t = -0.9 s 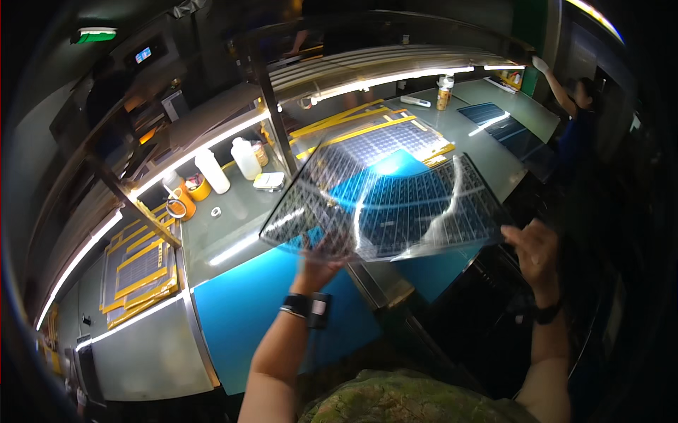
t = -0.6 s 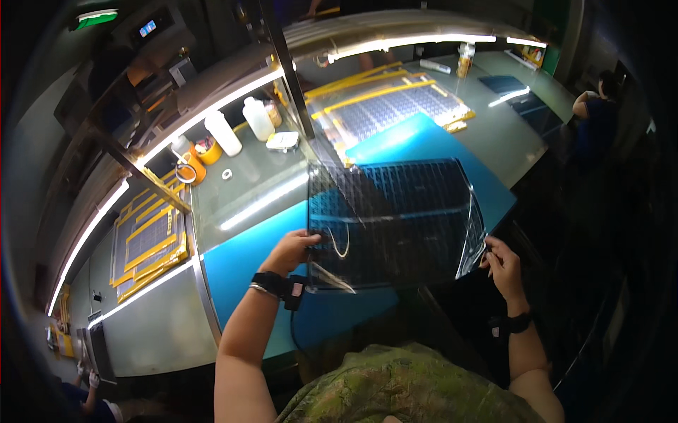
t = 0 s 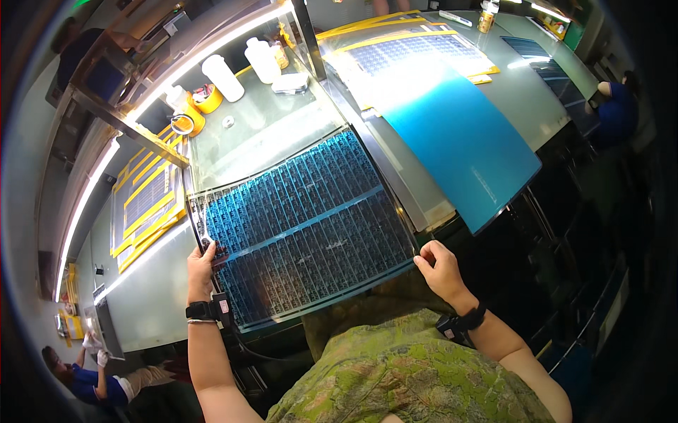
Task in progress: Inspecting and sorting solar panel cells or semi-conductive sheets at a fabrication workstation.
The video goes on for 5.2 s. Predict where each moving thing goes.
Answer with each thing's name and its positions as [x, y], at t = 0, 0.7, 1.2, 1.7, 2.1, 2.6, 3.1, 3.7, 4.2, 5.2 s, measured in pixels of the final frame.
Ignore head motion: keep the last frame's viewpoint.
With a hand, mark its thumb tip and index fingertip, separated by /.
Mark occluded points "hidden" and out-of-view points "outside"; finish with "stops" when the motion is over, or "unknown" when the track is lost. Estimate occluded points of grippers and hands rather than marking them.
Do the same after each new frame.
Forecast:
transparent film with black circuit pattern: [302, 227] [303, 231] [300, 231] [304, 232] [308, 232] [301, 232] [302, 236] [262, 250] hidden hidden
glossy blue sheet: [302, 231] [302, 231] [302, 231] [302, 231] [302, 231] [302, 231] [302, 231] [260, 254] [287, 222] [460, 220]
left hand: [213, 242]/[216, 243] [217, 222]/[202, 215] [218, 220]/[218, 204] [237, 223]/[216, 204] [237, 225]/[214, 206] [231, 229]/[206, 217] [275, 341]/[249, 328] [190, 336]/[201, 339] [294, 281]/[264, 252] [378, 144]/[418, 140]
right hand: [419, 257]/[426, 257] [423, 255]/[428, 248] [426, 253]/[430, 246] [384, 200]/[373, 167] [359, 160]/[354, 131] [421, 272]/[416, 239] [424, 221]/[400, 216] [412, 200]/[400, 202] [425, 134]/[433, 120] [447, 241]/[446, 207]

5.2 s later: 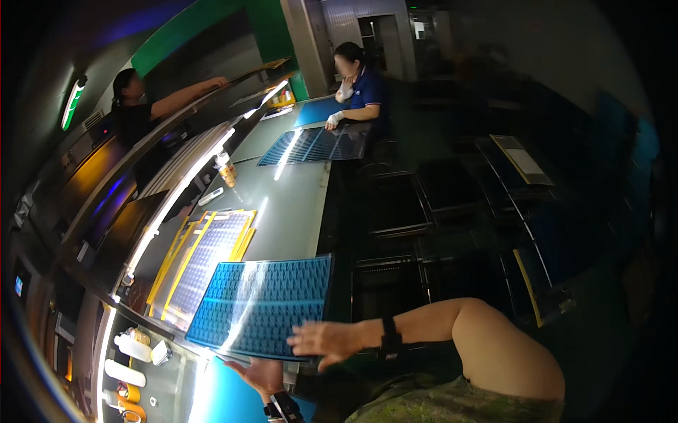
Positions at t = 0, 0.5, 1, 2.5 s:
transparent film with black circuit pattern: [265, 306] [263, 309] [172, 277] outside
glossy blue sheet: [265, 308] [263, 315] [267, 310] [262, 322]
left hand: [224, 363]/[243, 334] [240, 358]/[262, 339] [251, 344]/[265, 343] outside
right hand: [324, 366]/[297, 353] [302, 346]/[299, 343] [257, 281]/[243, 278] [325, 390]/[326, 389]

